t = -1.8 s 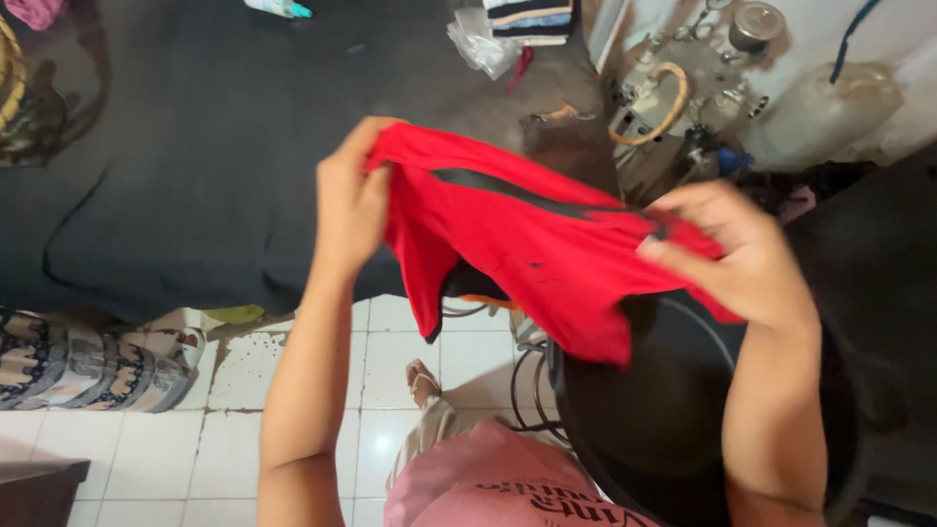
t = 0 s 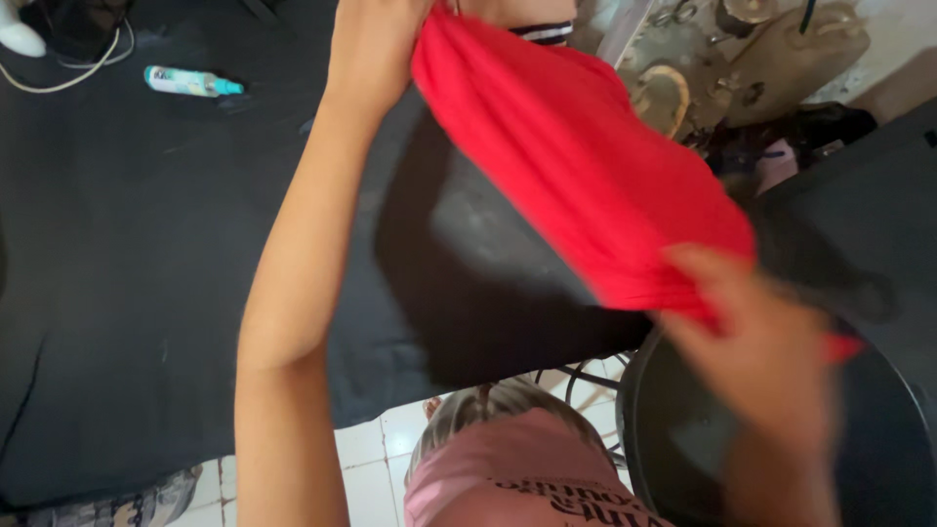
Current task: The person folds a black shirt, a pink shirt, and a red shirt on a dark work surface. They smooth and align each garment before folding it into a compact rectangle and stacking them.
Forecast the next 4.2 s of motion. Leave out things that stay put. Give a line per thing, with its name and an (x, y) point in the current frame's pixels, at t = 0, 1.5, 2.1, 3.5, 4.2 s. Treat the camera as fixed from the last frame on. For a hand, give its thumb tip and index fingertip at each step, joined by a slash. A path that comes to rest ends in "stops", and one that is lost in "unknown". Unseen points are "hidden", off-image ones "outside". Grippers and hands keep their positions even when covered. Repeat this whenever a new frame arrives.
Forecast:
red shirt with black cuffs: (593, 176) (467, 230) (452, 221) (390, 234) (370, 219)
left hand: (414, 46)/(419, 33) (262, 182)/(266, 136) (254, 164)/(256, 118) (397, 368)/(398, 318) (340, 390)/(358, 339)
right hand: (664, 317)/(685, 260) (325, 370)/(328, 339) (297, 354)/(283, 338) (554, 318)/(542, 272) (558, 315)/(551, 273)

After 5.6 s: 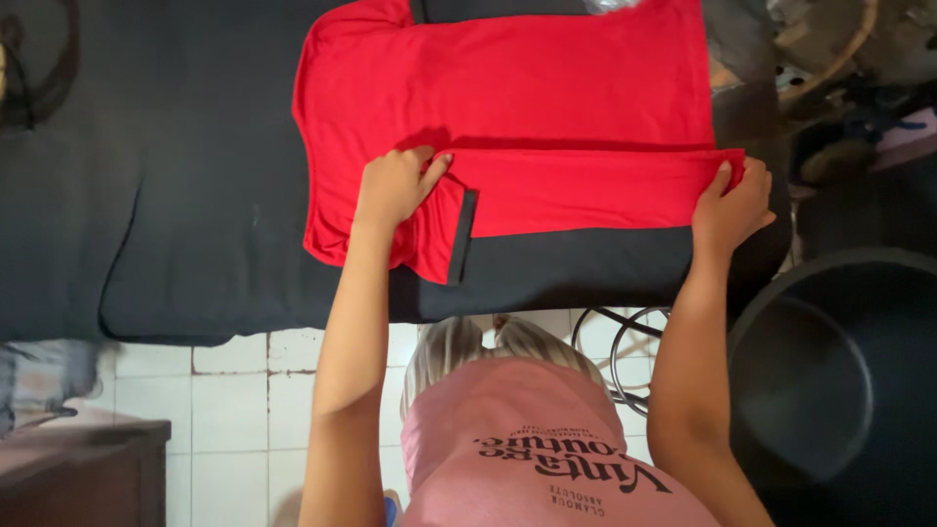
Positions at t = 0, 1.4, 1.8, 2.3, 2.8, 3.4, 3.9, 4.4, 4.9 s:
red shirt with black cuffs: (512, 135) (525, 135) (512, 132) (501, 133) (489, 114) (495, 114) (516, 120) (513, 133) (503, 137)
left hand: (450, 156)/(428, 164) (314, 216)/(310, 230) (308, 219)/(308, 229) (309, 213)/(304, 227) (320, 222)/(302, 219) (318, 220)/(303, 233) (366, 203)/(355, 189) (453, 154)/(441, 128) (416, 159)/(414, 135)
right hand: (727, 165)/(739, 160) (440, 88)/(438, 84) (402, 87)/(397, 62) (347, 240)/(328, 204) (355, 123)/(351, 82) (373, 93)/(366, 44) (592, 147)/(588, 135) (706, 159)/(720, 151) (713, 120)/(723, 109)

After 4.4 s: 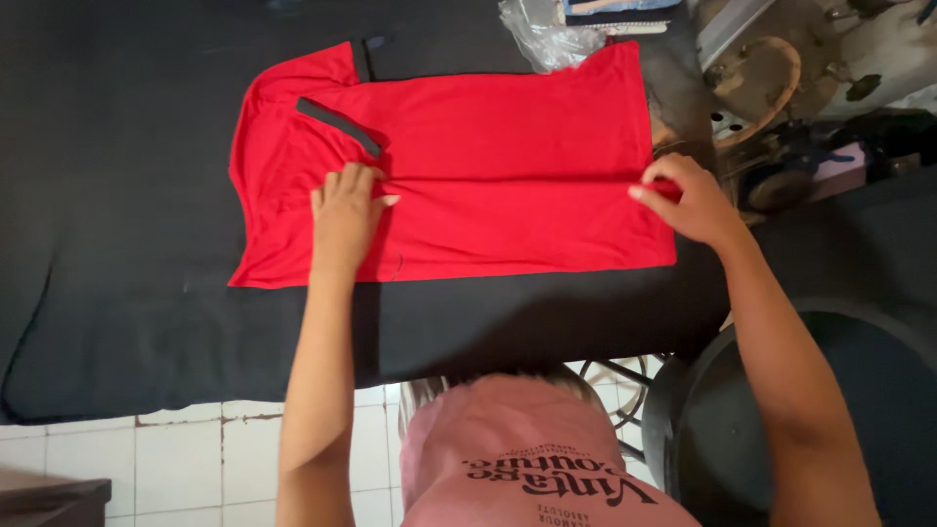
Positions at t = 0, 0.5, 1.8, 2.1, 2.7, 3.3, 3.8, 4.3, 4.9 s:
red shirt with black cuffs: (451, 176) (441, 181) (426, 193) (428, 194) (421, 193) (431, 191) (412, 199) (417, 202) (416, 206)
left hand: (393, 198)/(380, 174) (354, 205)/(351, 182) (272, 310)/(220, 293) (269, 309)/(225, 295) (273, 278)/(234, 259) (261, 311)/(228, 271) (234, 297)/(215, 275) (247, 293)/(234, 280) (263, 296)/(255, 275)
right hand: (634, 194)/(646, 186) (637, 157)/(645, 148) (444, 280)/(416, 235) (445, 281)/(418, 238) (412, 237)/(402, 215) (346, 158)/(340, 139) (293, 251)/(274, 229) (324, 285)/(313, 268) (337, 304)/(318, 271)

